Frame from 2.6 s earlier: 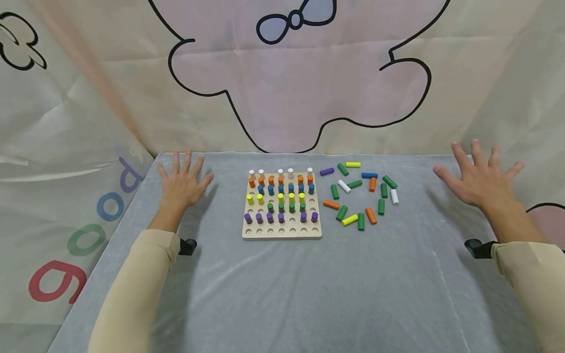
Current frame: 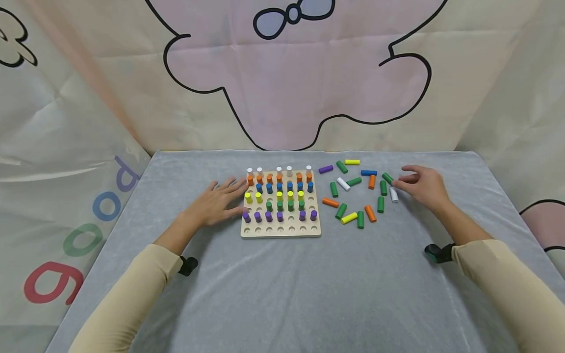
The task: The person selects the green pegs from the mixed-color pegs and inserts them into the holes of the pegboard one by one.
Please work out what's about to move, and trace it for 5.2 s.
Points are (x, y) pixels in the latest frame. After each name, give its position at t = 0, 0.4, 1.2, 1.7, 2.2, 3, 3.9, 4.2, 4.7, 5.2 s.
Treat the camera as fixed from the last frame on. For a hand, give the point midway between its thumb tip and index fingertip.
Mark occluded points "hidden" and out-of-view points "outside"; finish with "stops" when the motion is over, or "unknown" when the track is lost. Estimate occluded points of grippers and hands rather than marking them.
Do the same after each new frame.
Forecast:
green peg: (388, 178) (388, 178) (388, 178) (388, 177) (390, 174) (384, 173) (353, 181) (342, 187) (329, 193) (319, 198)
right hand: (403, 176) (401, 177) (400, 178) (401, 175) (402, 172) (394, 167) (360, 177) (348, 181) (333, 187) (322, 192)

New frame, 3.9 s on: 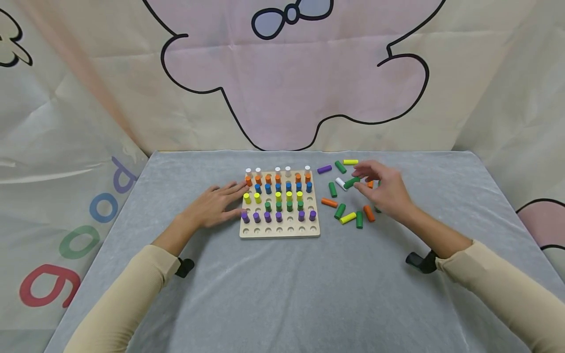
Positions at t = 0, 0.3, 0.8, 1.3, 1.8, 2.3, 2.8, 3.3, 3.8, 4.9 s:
green peg: (352, 181) (341, 187) (328, 193) (318, 198) (313, 202) stops
right hand: (359, 177) (347, 182) (332, 187) (321, 192) (315, 198) (313, 201) (312, 203) (312, 203) (339, 187) (387, 180)

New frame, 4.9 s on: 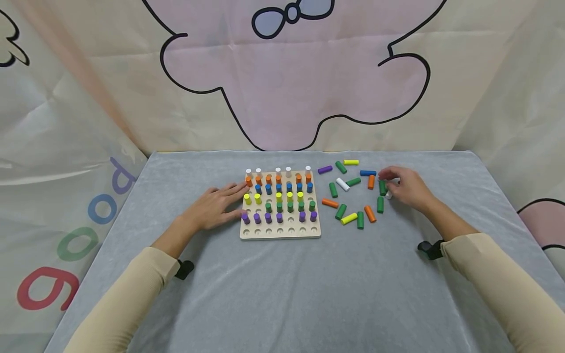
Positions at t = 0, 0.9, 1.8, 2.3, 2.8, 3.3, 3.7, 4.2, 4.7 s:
green peg: (382, 187) (380, 188) (377, 186) (379, 184) (378, 179) (366, 179) (354, 183) (340, 188) (333, 196)
right hand: (388, 180) (387, 182) (387, 183) (390, 181) (387, 175) (376, 175) (362, 180) (347, 186) (338, 191)

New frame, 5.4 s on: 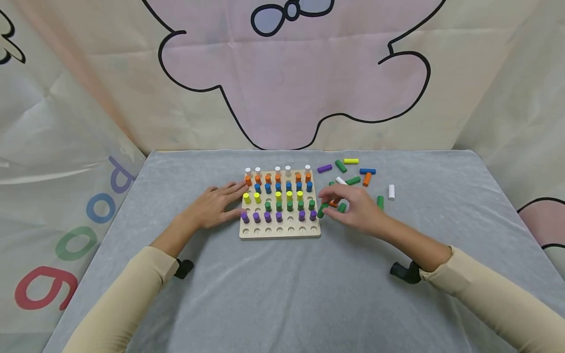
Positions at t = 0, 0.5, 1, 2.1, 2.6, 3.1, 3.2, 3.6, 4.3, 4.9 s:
green peg: (322, 210) (316, 219) (314, 225) stops
right hand: (324, 205) (318, 216) (315, 223) (341, 205) (373, 193) (385, 194) (385, 195) stops

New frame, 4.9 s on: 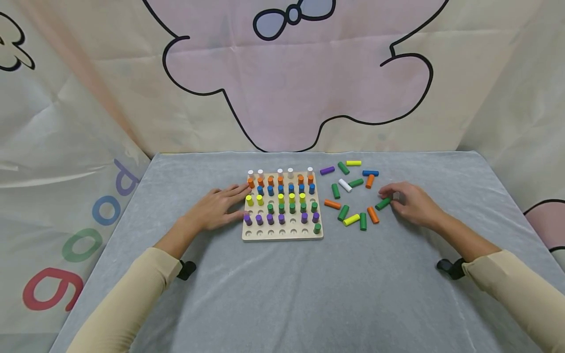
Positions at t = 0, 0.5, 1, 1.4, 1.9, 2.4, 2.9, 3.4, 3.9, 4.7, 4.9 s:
green peg: (383, 204) (379, 203) (376, 201) (374, 198) (369, 196) (361, 193) (341, 193) (323, 200) (312, 214) (306, 228) (305, 229)
right hand: (392, 199) (389, 199) (386, 197) (382, 195) (375, 194) (365, 190) (345, 190) (327, 198) (315, 212) (309, 227) (308, 227)

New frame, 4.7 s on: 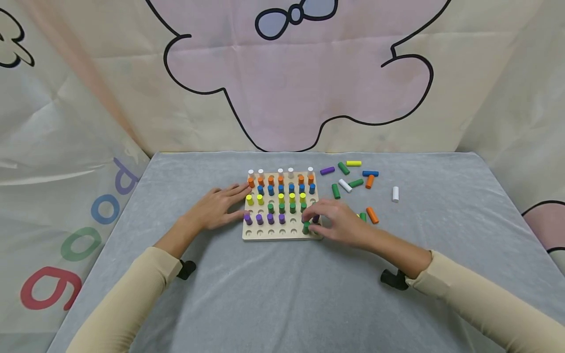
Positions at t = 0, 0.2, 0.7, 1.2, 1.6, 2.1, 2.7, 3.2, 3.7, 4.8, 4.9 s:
green peg: (363, 217) (363, 217) (363, 217) (363, 217) (363, 217) (363, 217) (363, 221) (361, 219) (360, 217) (345, 203) (337, 200)
right hand: (309, 227) (309, 227) (308, 226) (320, 217) (349, 209) (364, 211) (366, 215) (368, 216) (368, 213) (348, 201) (339, 197)

